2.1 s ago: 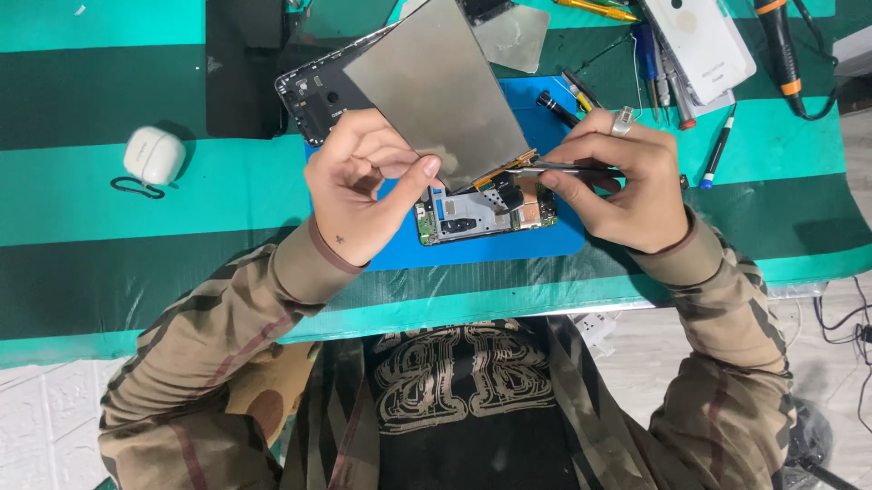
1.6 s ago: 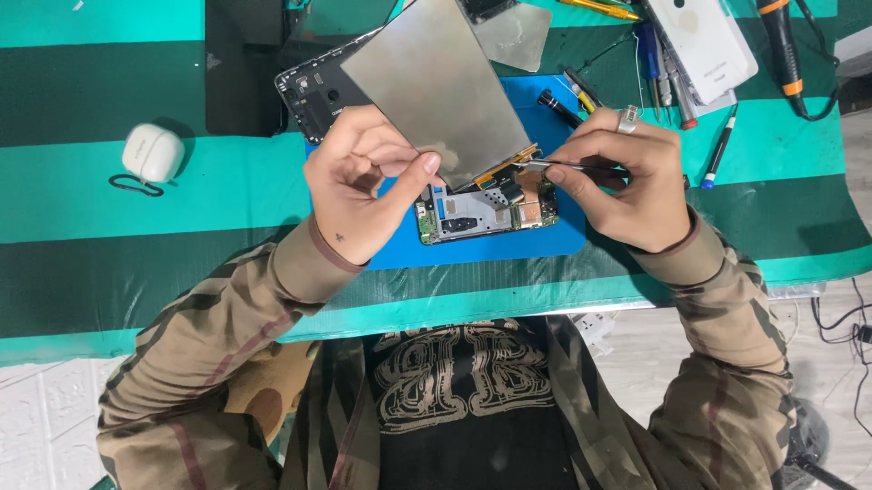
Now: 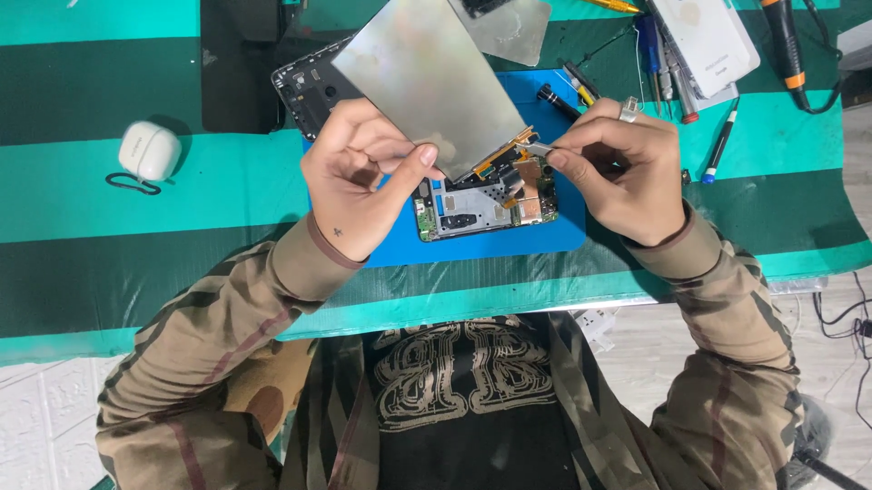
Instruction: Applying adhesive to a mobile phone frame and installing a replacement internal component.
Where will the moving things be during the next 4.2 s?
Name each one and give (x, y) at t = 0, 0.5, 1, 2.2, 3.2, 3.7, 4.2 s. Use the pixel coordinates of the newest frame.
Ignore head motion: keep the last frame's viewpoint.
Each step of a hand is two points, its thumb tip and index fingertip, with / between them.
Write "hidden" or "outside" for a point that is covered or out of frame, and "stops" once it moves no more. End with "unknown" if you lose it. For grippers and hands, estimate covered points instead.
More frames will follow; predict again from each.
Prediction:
metal tweezers: (570, 154) (570, 151) (569, 152) (571, 155) (566, 157) (559, 161) (555, 166)
right hand: (549, 152)/(554, 152) (550, 151)/(553, 148) (551, 153)/(553, 147) (552, 153)/(556, 152) (548, 158)/(551, 153) (540, 162)/(546, 158) (537, 165)/(544, 166)

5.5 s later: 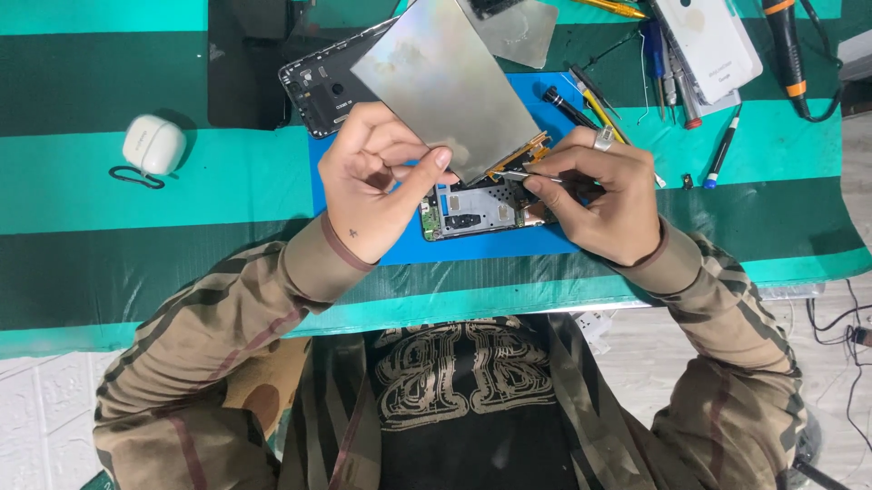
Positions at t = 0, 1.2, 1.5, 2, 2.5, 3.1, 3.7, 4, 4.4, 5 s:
grey display panel with flex cable: (446, 90) (446, 99) (448, 110) (380, 12) outside (395, 8) (373, 73) (337, 94) (328, 87) (334, 81)
metal tweezers: (548, 180) (579, 155) (578, 149) (608, 86) (616, 66) (618, 76) (621, 90) (624, 100) stops
left hand: (446, 154)/(415, 143) (447, 166)/(411, 156) (446, 168)/(424, 143) (382, 79)/(359, 57) (368, 52)/(345, 7) (384, 76)/(370, 31) (376, 84)/(373, 23) (366, 89)/(389, 46) (361, 88)/(396, 46) (381, 94)/(396, 50)
right hand: (527, 181)/(535, 173) (525, 179)/(538, 186) (514, 170)/(544, 196) (592, 97)/(600, 71) (608, 84)/(622, 60) (593, 61)/(585, 52) (538, 145)/(521, 142) (529, 148)/(515, 139) (530, 147)/(516, 139) (512, 167)/(513, 168)

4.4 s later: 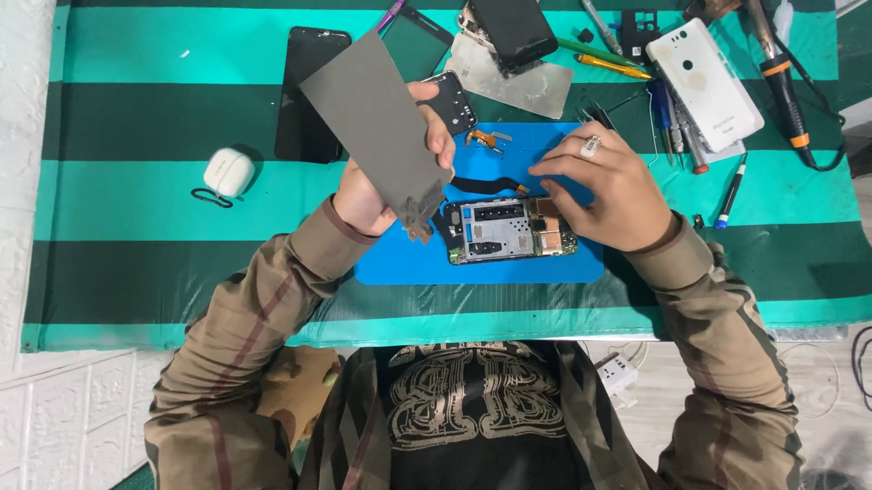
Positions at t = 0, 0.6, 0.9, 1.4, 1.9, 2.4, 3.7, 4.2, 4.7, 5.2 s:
grey display panel with flex cable: (377, 125) (382, 121) (419, 102) (464, 115) (480, 124) (488, 141) (488, 121) (497, 135) (506, 149) (531, 160)
left hand: (403, 126)/(433, 95) (418, 132)/(433, 98) (431, 136)/(430, 100) (458, 159)/(454, 132) (467, 164)/(467, 128) (476, 176)/(484, 131) (460, 165)/(440, 91) (470, 177)/(448, 102) (477, 189)/(462, 113) (473, 183)/(475, 125)
right hand: (543, 180)/(531, 172) (527, 194)/(527, 194) (499, 240)/(519, 189) (517, 205)/(533, 188) (515, 203)/(531, 197) (514, 218)/(545, 198) (523, 218)/(531, 191) (519, 227)/(522, 200) (521, 236)/(525, 209) (565, 210)/(572, 204)

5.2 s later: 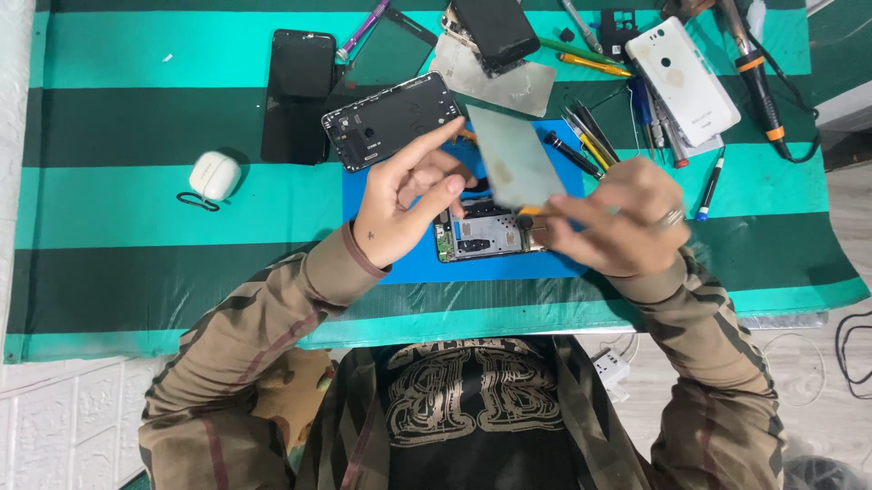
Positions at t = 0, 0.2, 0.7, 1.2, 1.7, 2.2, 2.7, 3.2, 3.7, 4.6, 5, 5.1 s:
grey display panel with flex cable: (515, 158) (530, 151) (509, 167) (510, 180) (502, 168) (499, 165) (497, 179) (469, 200) (474, 215) stops
left hand: (459, 181)/(460, 124) (460, 173)/(451, 118) (468, 194)/(471, 198) (471, 197)/(469, 204) (451, 165)/(459, 175) (451, 161)/(459, 171) (460, 171)/(463, 171) (467, 182)/(475, 178) (474, 195)/(470, 190) (477, 194)/(470, 196) (472, 188)/(466, 190) (470, 188)/(463, 189)
right hand: (549, 206)/(555, 200) (602, 171)/(607, 156) (606, 146)/(587, 120) (583, 136)/(587, 123) (591, 145)/(588, 138) (589, 146)/(583, 141) (574, 152)/(578, 147) (524, 192)/(531, 185) (513, 197)/(516, 196) (517, 190)/(518, 193) (513, 192)/(516, 189) (510, 196)/(514, 188)

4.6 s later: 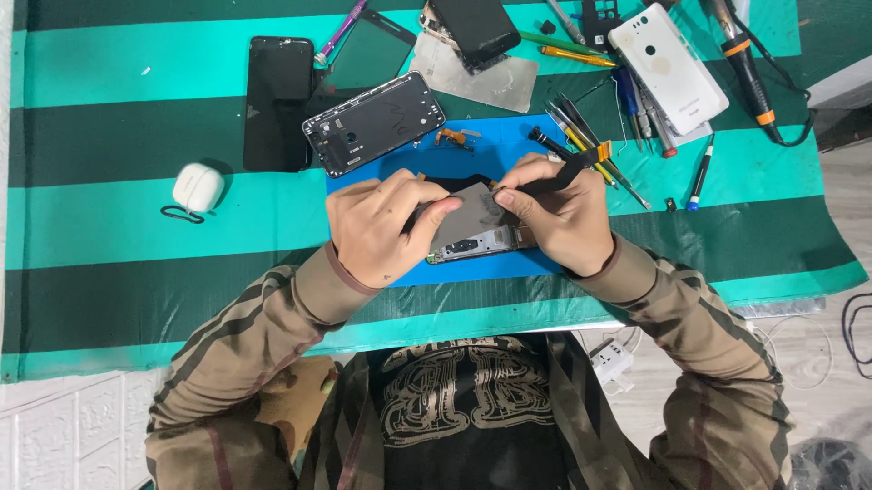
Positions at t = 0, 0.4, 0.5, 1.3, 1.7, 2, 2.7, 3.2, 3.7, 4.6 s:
left hand: (455, 197)/(449, 199) (450, 191)/(444, 194) (448, 191)/(442, 192) (465, 211)/(454, 201) (466, 222)/(457, 213) (467, 223)/(455, 208) (461, 201)/(443, 182) (450, 187)/(442, 170) (460, 199)/(455, 180) (454, 197)/(447, 173)
right hand: (498, 190)/(499, 193) (494, 193)/(496, 190) (490, 197)/(494, 189) (496, 185)/(497, 190) (500, 210)/(495, 202) (511, 228)/(491, 198) (522, 200)/(506, 199) (523, 190)/(536, 169) (519, 194)/(539, 212) (531, 217)/(552, 183)

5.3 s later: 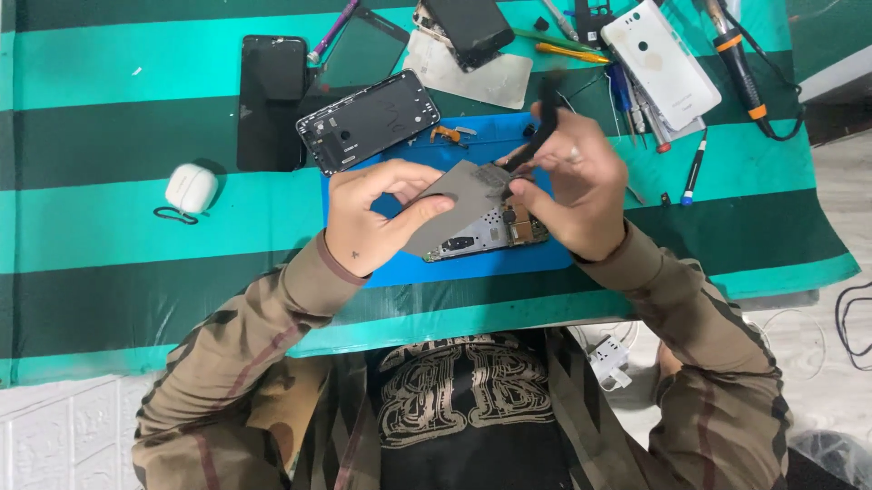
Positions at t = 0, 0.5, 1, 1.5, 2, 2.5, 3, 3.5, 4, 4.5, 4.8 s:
grey display panel with flex cable: (450, 207) (457, 199) (442, 201) (423, 210) (408, 196) (402, 186) (399, 211) (417, 217) (452, 208) (463, 176) (466, 170)
left hand: (451, 195)/(441, 179) (448, 197)/(458, 186) (452, 204)/(462, 208) (454, 218)/(464, 227) (455, 237)/(458, 248) (452, 237)/(443, 261) (449, 242)/(449, 258) (442, 237)/(453, 239) (440, 193)/(440, 175) (427, 169)/(428, 144) (427, 168)/(427, 134)
right hand: (514, 185)/(539, 128) (494, 202)/(491, 197) (483, 206)/(476, 212) (479, 220)/(469, 226) (477, 230)/(473, 234) (475, 231)/(473, 234) (476, 232)/(477, 235) (480, 223)/(480, 226) (502, 184)/(502, 185) (536, 142)/(532, 144) (540, 136)/(536, 137)

